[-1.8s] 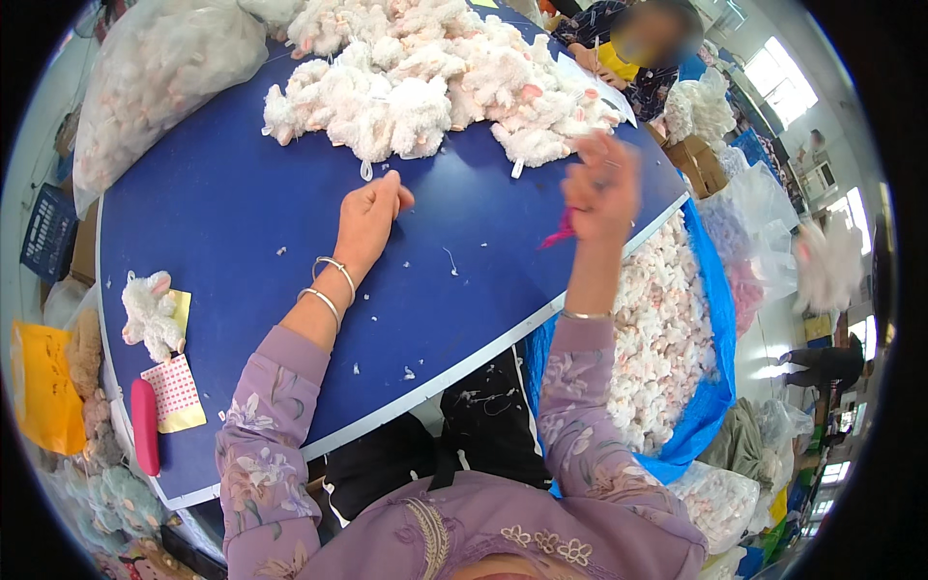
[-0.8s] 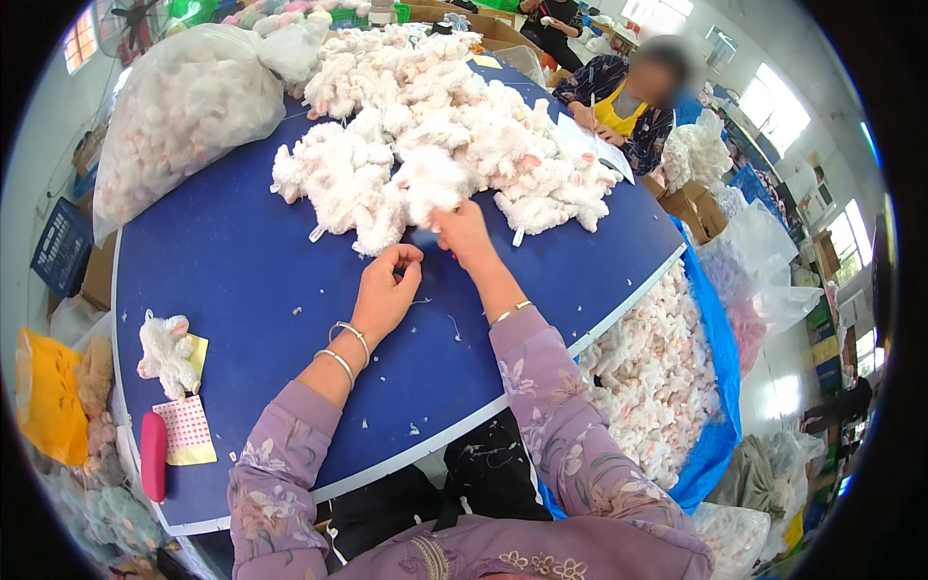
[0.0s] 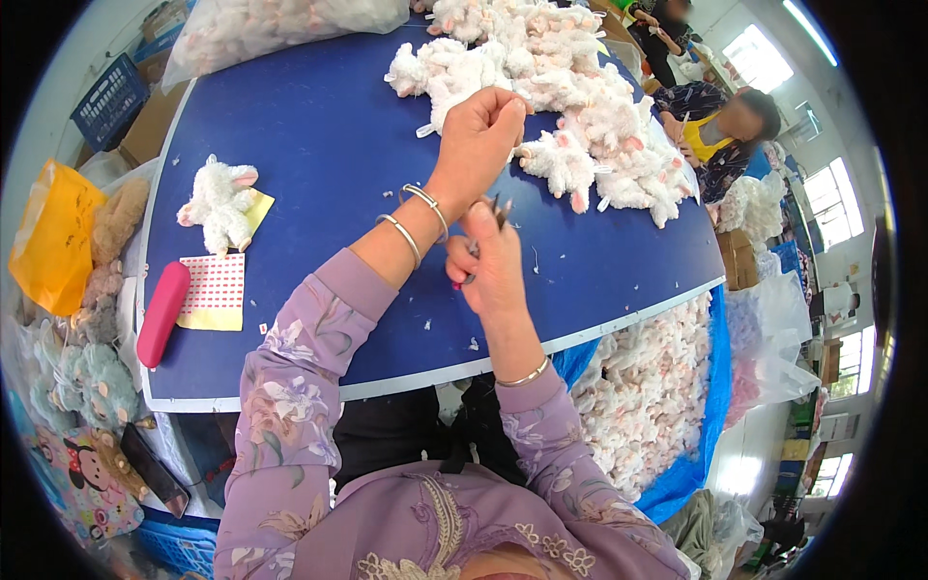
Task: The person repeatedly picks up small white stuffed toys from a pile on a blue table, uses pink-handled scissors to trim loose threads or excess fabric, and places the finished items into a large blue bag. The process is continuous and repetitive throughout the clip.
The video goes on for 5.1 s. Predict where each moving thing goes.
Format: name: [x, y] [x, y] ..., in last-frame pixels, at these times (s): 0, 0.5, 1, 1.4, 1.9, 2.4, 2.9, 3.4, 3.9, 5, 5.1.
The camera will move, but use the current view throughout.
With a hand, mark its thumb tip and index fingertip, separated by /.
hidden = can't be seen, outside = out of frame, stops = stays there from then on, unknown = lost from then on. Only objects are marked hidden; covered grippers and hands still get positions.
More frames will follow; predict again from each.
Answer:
thread snips with pink cord: [496, 217] [450, 244] [440, 257] [446, 256] [439, 262] [496, 253] [584, 198] [604, 232] [578, 254] [516, 296] [543, 245]
white plush lamb: [558, 162] [558, 162] [558, 162] [558, 162] [558, 162] [558, 162] [548, 150] [540, 199] [512, 235] [492, 247] [493, 245]
left hand: [518, 107]/[528, 116] [529, 96]/[539, 104] [538, 103]/[546, 108] [550, 106]/[551, 116] [549, 118]/[556, 129] [518, 112]/[526, 124] [498, 202]/[497, 207] [497, 213]/[510, 214] [487, 217]/[499, 211] [470, 187]/[480, 217] [458, 180]/[475, 212]
right hand: [477, 202]/[457, 205] [426, 241]/[419, 239] [402, 253]/[407, 234] [417, 256]/[414, 241] [402, 260]/[403, 239] [458, 255]/[459, 237] [553, 178]/[561, 174] [576, 232]/[572, 223] [555, 260]/[553, 266] [544, 233]/[512, 221] [556, 225]/[516, 213]

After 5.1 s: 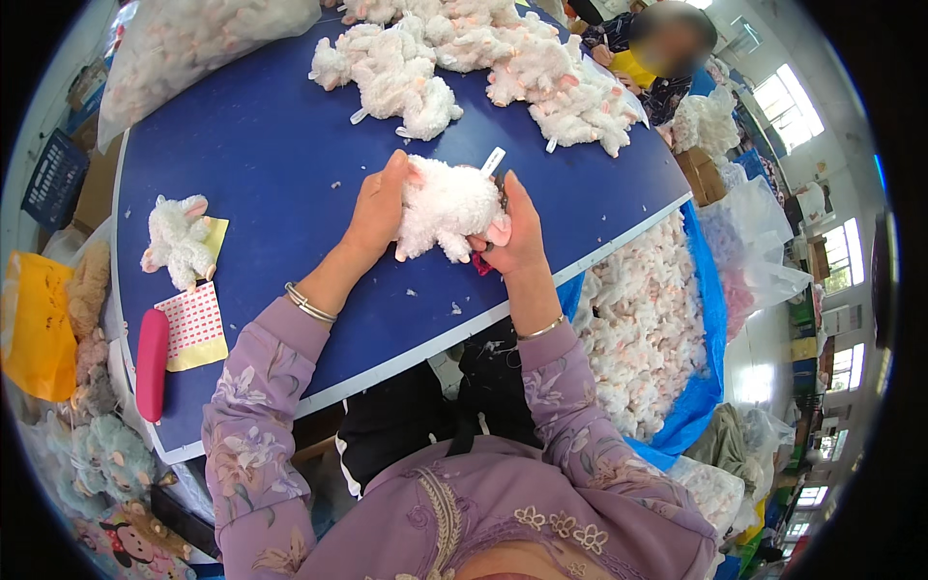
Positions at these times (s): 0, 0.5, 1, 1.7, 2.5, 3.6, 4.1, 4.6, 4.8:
thread snips with pink cord: [499, 196] [508, 224] [491, 198] [497, 185] [502, 172] [491, 191] [537, 164] [490, 171] [525, 170]
white plush lamb: [448, 206] [465, 185] [444, 149] hidden hidden hidden hidden hidden hidden
white plush lamb: [428, 109] [428, 109] [428, 109] [428, 105] [446, 184] [447, 171] [459, 166] [449, 193] [464, 186]
left hand: [400, 153]/[425, 181] [436, 185]/[442, 173] [426, 174]/[433, 159] [439, 184]/[442, 199] [429, 185]/[429, 170] [420, 177]/[420, 165] [415, 171]/[419, 161] [428, 175]/[439, 176] [422, 169]/[407, 196]
right hand: [507, 173]/[464, 172] [518, 155]/[496, 153] [461, 191]/[462, 190] [416, 129]/[445, 92] [485, 169]/[475, 172] [499, 160]/[488, 185] [521, 154]/[513, 168] [464, 176]/[459, 177] [500, 172]/[491, 171]

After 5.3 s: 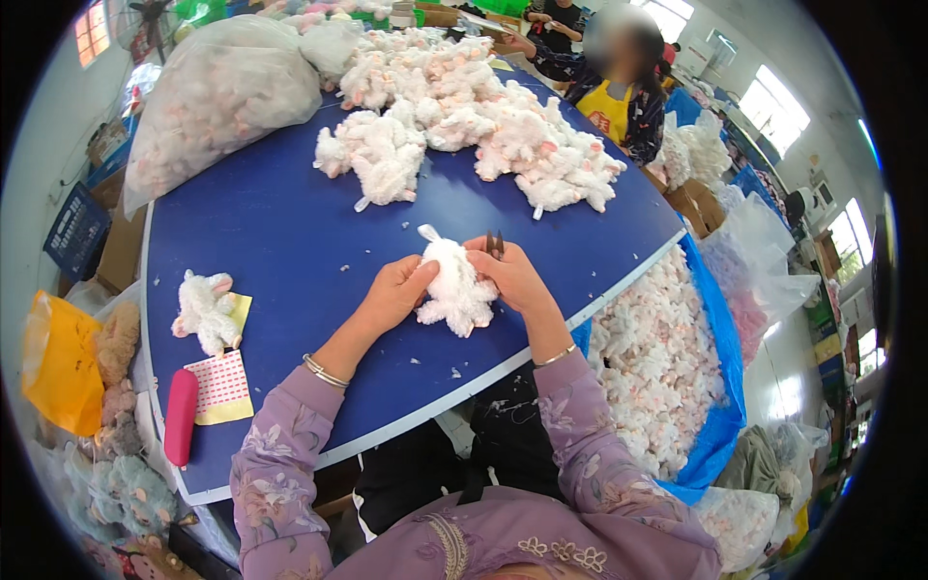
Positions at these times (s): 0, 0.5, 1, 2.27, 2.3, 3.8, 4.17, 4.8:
thread snips with pink cord: [494, 246] [634, 226] [487, 228] [498, 272] [498, 272] [584, 271] [578, 264] [573, 273]
white plush lamb: [454, 286] [731, 209] hidden hidden hidden hidden hidden hidden
white plush lamb: hidden hidden hidden [374, 382] [374, 382] [374, 382] [471, 311] [514, 303]
white plush lamb: hidden hidden hidden [483, 229] [485, 233] [455, 244] [474, 213] [475, 216]
heap of white plush lambs: [464, 123] [464, 123] [464, 123] [509, 167] [510, 170] [534, 166] stops
left hand: [433, 264]/[431, 287] [394, 238]/[392, 262] [302, 141]/[300, 141] [445, 134]/[431, 122] [451, 135]/[436, 128] [458, 252]/[455, 203] [506, 294]/[506, 252] [498, 315]/[504, 279]
right hand: [469, 252]/[462, 253] [659, 199]/[634, 189] [476, 225]/[472, 233] [496, 278]/[490, 271] [496, 277]/[490, 271] [573, 264]/[562, 273] [568, 256]/[557, 267] [556, 267]/[552, 275]

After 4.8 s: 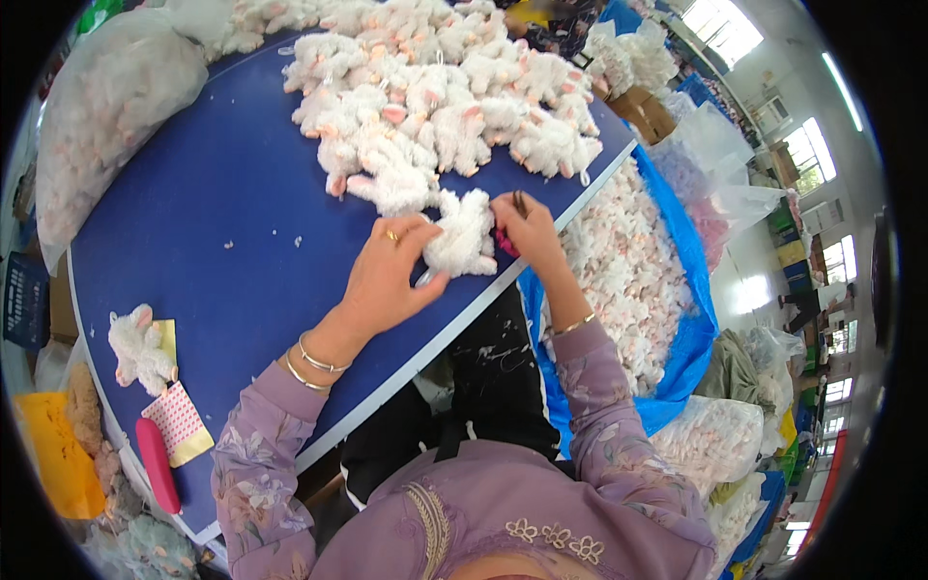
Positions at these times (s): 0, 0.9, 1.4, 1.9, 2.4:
thread snips with pink cord: [519, 206] [468, 216] hidden hidden hidden
white plush lamb: [461, 235] [393, 191] [370, 201] [366, 209] [365, 213]
left hand: [438, 273]/[437, 232] [386, 222]/[383, 207] [382, 224]/[383, 207] stops
right hand: [499, 203]/[496, 211] [450, 212]/[436, 214] [504, 455]/[503, 447] [533, 472]/[525, 461] [507, 447]/[502, 441]

